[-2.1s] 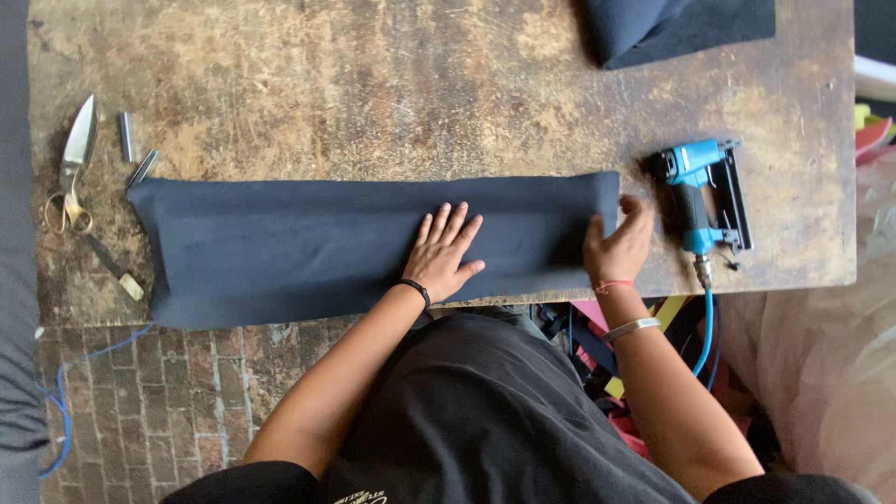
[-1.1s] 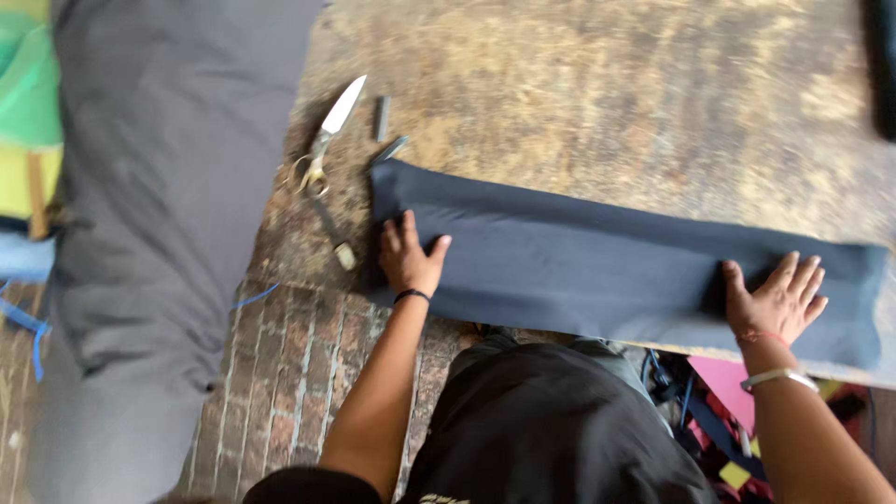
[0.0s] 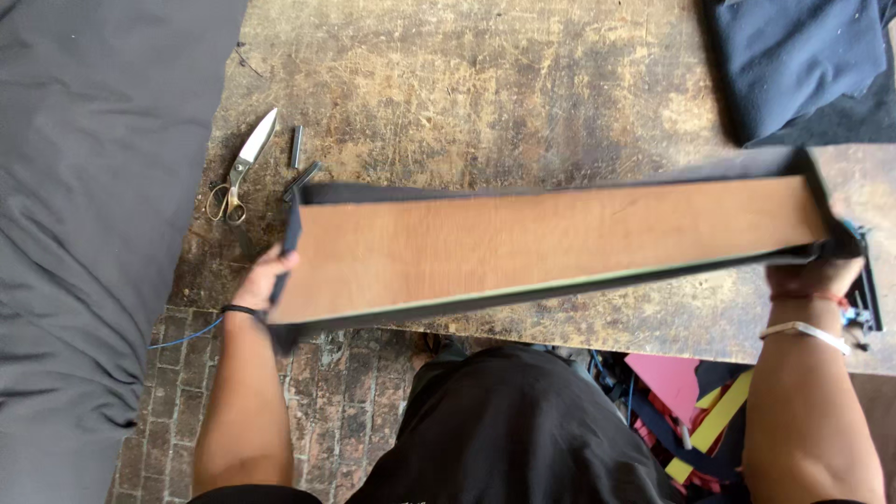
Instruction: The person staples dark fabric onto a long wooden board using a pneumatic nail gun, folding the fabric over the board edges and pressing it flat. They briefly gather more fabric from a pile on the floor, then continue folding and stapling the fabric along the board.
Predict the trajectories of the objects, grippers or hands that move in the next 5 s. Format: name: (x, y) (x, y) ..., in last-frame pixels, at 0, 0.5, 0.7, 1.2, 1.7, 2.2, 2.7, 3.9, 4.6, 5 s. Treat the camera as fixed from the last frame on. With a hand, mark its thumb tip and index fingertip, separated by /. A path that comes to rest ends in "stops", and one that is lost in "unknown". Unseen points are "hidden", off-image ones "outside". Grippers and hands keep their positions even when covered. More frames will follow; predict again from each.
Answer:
long wooden board: (546, 244) (499, 282) (484, 289) (484, 286) (498, 281) (494, 284) (473, 285) (470, 280) (474, 283) (485, 277)
long dark fabric strip: (546, 290) (508, 226) (500, 230) (489, 231) (496, 228) (490, 231) (484, 232) (481, 222) (487, 220) (491, 220)
blue pneumatic nail gun: (857, 280) (857, 280) (857, 280) (857, 280) (857, 280) (857, 280) (857, 280) (742, 275) (824, 296) (824, 296)
left hand: (302, 251)/(310, 235) (315, 237)/(293, 203) (466, 249)/(470, 222) (655, 331)/(683, 259) (666, 270)/(646, 243) (651, 258)/(636, 231) (670, 269)/(652, 254) (674, 252)/(660, 253) (672, 248)/(662, 242) (656, 255)/(642, 238)
right hand: (852, 212)/(824, 188) (715, 277)/(721, 265) (715, 269)/(716, 269) (706, 266)/(707, 279) (695, 270)/(697, 283) (699, 285)/(701, 298) (665, 303)/(666, 298) (715, 293)/(737, 297) (719, 322)/(757, 283) (699, 308)/(695, 299)

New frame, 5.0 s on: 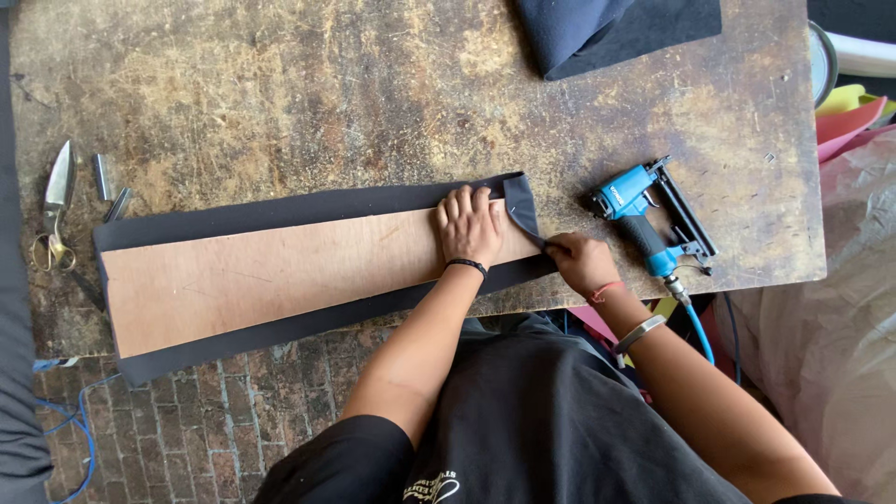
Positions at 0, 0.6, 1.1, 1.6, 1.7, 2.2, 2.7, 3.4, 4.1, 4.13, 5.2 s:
long wooden board: (319, 269) (307, 262) (307, 268) (303, 271) (301, 270) (290, 268) (291, 267) (195, 286) (255, 276) (267, 279) (270, 281)
long dark fabric strip: (315, 207) (302, 209) (300, 206) (303, 206) (302, 205) (299, 205) (304, 206) (301, 174) (360, 176) (368, 180) (375, 184)
blue pneumatic nail gun: (648, 218) (648, 218) (648, 218) (645, 207) (619, 224) (568, 252) (592, 239) (406, 228) (294, 249) (297, 247) (294, 236)
left hand: (496, 205)/(482, 190) (499, 211)/(487, 197) (525, 258)/(495, 176) (521, 266)/(501, 175) (519, 266)/(501, 176) (520, 268)/(506, 177) (524, 265)/(508, 176) (243, 284)/(199, 280) (256, 265)/(241, 257) (259, 265)/(248, 258) (257, 312)/(254, 324)
right hand: (548, 250)/(547, 241) (515, 270)/(520, 272) (513, 273)/(514, 274) (620, 233)/(655, 190) (605, 247)/(635, 221) (559, 272)/(593, 277) (575, 259)/(606, 267) (413, 249)/(426, 240) (304, 272)/(325, 253) (305, 270)/(328, 251) (307, 256)/(337, 245)

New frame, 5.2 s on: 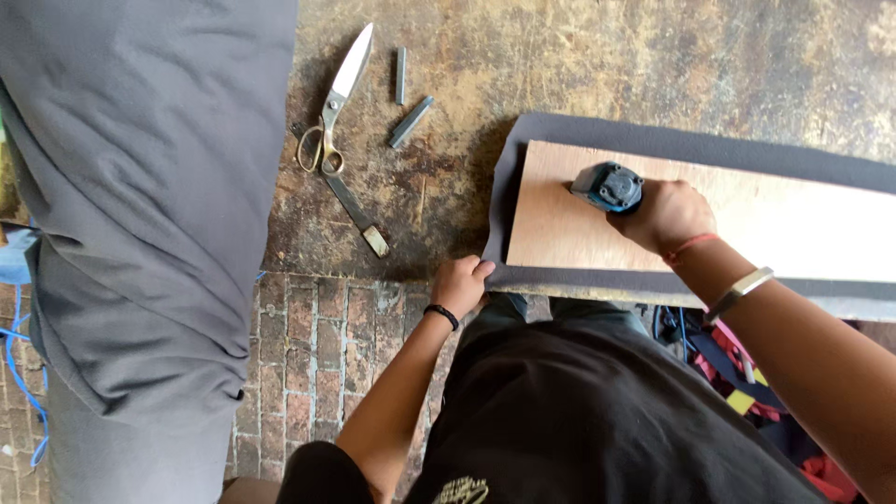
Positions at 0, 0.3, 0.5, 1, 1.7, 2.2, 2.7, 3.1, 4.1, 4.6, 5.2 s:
long dark fabric strip: (714, 151) (719, 151) (725, 154) (747, 150) (747, 163) (761, 180) (765, 181) (768, 170) (754, 142) (757, 164) (776, 171)
blue pneumatic nail gun: (613, 190) (612, 189) (611, 192) (612, 184) (616, 199) (594, 302) (559, 303) (669, 266) (724, 164) (724, 164) (719, 180)
left hand: (492, 264)/(477, 275) (519, 255)/(509, 269) (524, 237)/(517, 250) (493, 251)/(516, 221) (507, 257)/(510, 257) (541, 264)/(544, 241) (547, 263)/(549, 242) (535, 183)/(525, 178) (493, 131)/(514, 140) (524, 178)/(542, 187) (559, 168)/(552, 172)
right hand: (609, 215)/(638, 209) (608, 214)/(633, 212) (606, 215)/(630, 211) (593, 199)/(609, 193) (601, 216)/(618, 210) (579, 307)/(607, 309) (549, 316)/(572, 328) (645, 283)/(672, 268) (516, 142)/(533, 170) (536, 180)/(548, 208) (668, 212)/(699, 196)

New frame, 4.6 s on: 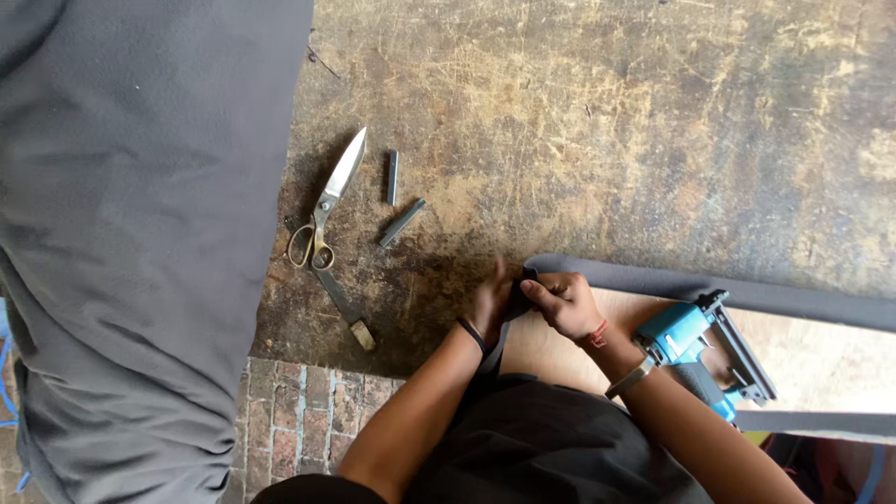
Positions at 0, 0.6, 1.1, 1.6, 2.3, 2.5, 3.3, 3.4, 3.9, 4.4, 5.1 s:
long dark fabric strip: (742, 295) (762, 297) (766, 303) (759, 306) (765, 302) (762, 309) (749, 312) (750, 317) (757, 316) (773, 324) (765, 326)
blue pneumatic nail gun: (700, 353) (698, 353) (645, 347) (566, 344) (623, 377) (623, 384) (623, 384) (623, 384) (627, 381) (611, 362) (568, 342)
left hand: (515, 271)/(533, 281) (551, 263)/(544, 262) (566, 261)/(536, 268) (569, 277)/(541, 273) (565, 282)/(532, 273) (562, 276)/(542, 258) (553, 287)/(541, 271) (548, 301)/(543, 281) (551, 289)/(545, 299) (551, 304)/(546, 304) (558, 305)/(548, 298)
right hand: (526, 282)/(537, 309) (654, 326)/(685, 314) (621, 345)/(650, 344) (575, 343)/(584, 347) (617, 343)/(627, 314) (530, 285)/(534, 250) (531, 280)/(526, 280) (539, 293)/(534, 295) (592, 356)/(609, 333) (600, 364)/(613, 362) (565, 347)/(580, 353)

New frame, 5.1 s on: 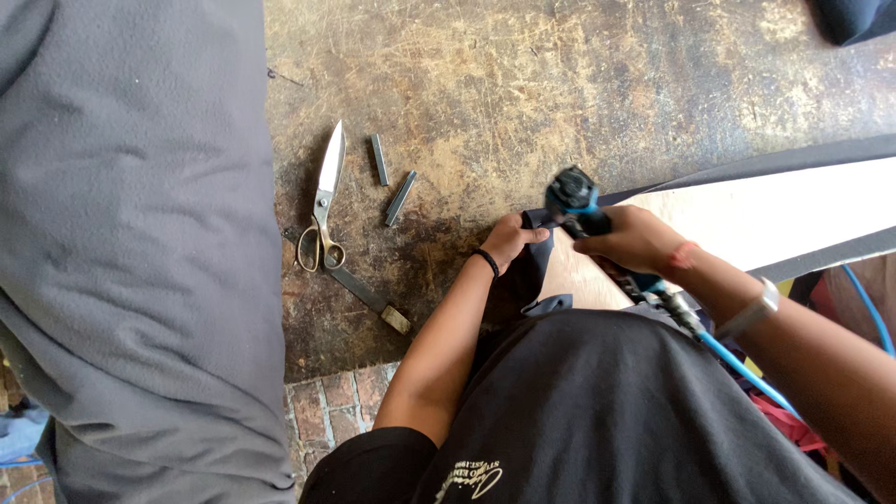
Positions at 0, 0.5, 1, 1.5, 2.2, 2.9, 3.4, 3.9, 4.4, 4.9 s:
long wooden board: (742, 224) (728, 224) (708, 205) stops
long dark fabric strip: (735, 168) (712, 165) (704, 144) (627, 146) (683, 143) (480, 190) (485, 158) (669, 146) (693, 150) (678, 160)
blue pneumatic nail gun: (585, 213) (676, 225) (660, 180) (660, 180) (660, 180) (574, 180) (491, 243) (566, 189) (650, 196) (650, 196)
left hand: (557, 228)/(545, 228) (494, 194)/(495, 182) (472, 239)/(468, 234) (473, 240)/(474, 251) (496, 264)/(477, 243) (503, 256)/(488, 234) (506, 251)/(495, 239) (507, 256)/(495, 234) (454, 225)/(467, 212) (469, 204)/(521, 215)
right hand: (579, 247)/(594, 251) (668, 264)/(686, 217) (558, 230)/(535, 219) (457, 249)/(452, 245) (543, 213)/(533, 206) (589, 209)/(592, 192) (515, 248)/(528, 236) (583, 210)/(565, 158) (528, 233)/(521, 235) (500, 227)/(511, 244)

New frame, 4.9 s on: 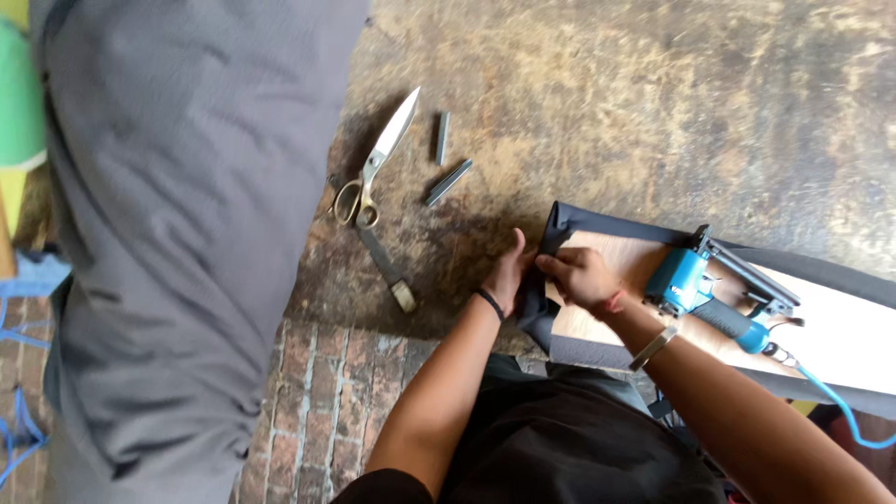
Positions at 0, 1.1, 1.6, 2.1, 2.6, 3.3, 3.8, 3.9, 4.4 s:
long dark fabric strip: (756, 259) (815, 247) (882, 262) (753, 350) (756, 354) (740, 349) (799, 237) (789, 231) (781, 235)
blue pneumatic nail gun: (714, 291) (726, 268) (669, 216) (582, 210) (563, 244) (589, 240) (684, 249) (689, 255) (689, 255)
left hand: (519, 224)/(566, 253) (618, 282)/(565, 226) (615, 271)/(579, 219) (623, 272)/(585, 221) (624, 276)/(602, 249) (617, 273)/(598, 242) (552, 310)/(518, 302) (556, 303)/(528, 304) (529, 294)/(525, 304)
right hand: (541, 258)/(546, 278) (693, 315)/(726, 259) (652, 239)/(657, 234) (594, 225)/(613, 229) (577, 252)/(602, 249) (589, 254)/(609, 244) (642, 268)/(638, 232) (588, 292)/(568, 264) (546, 319)/(525, 294)

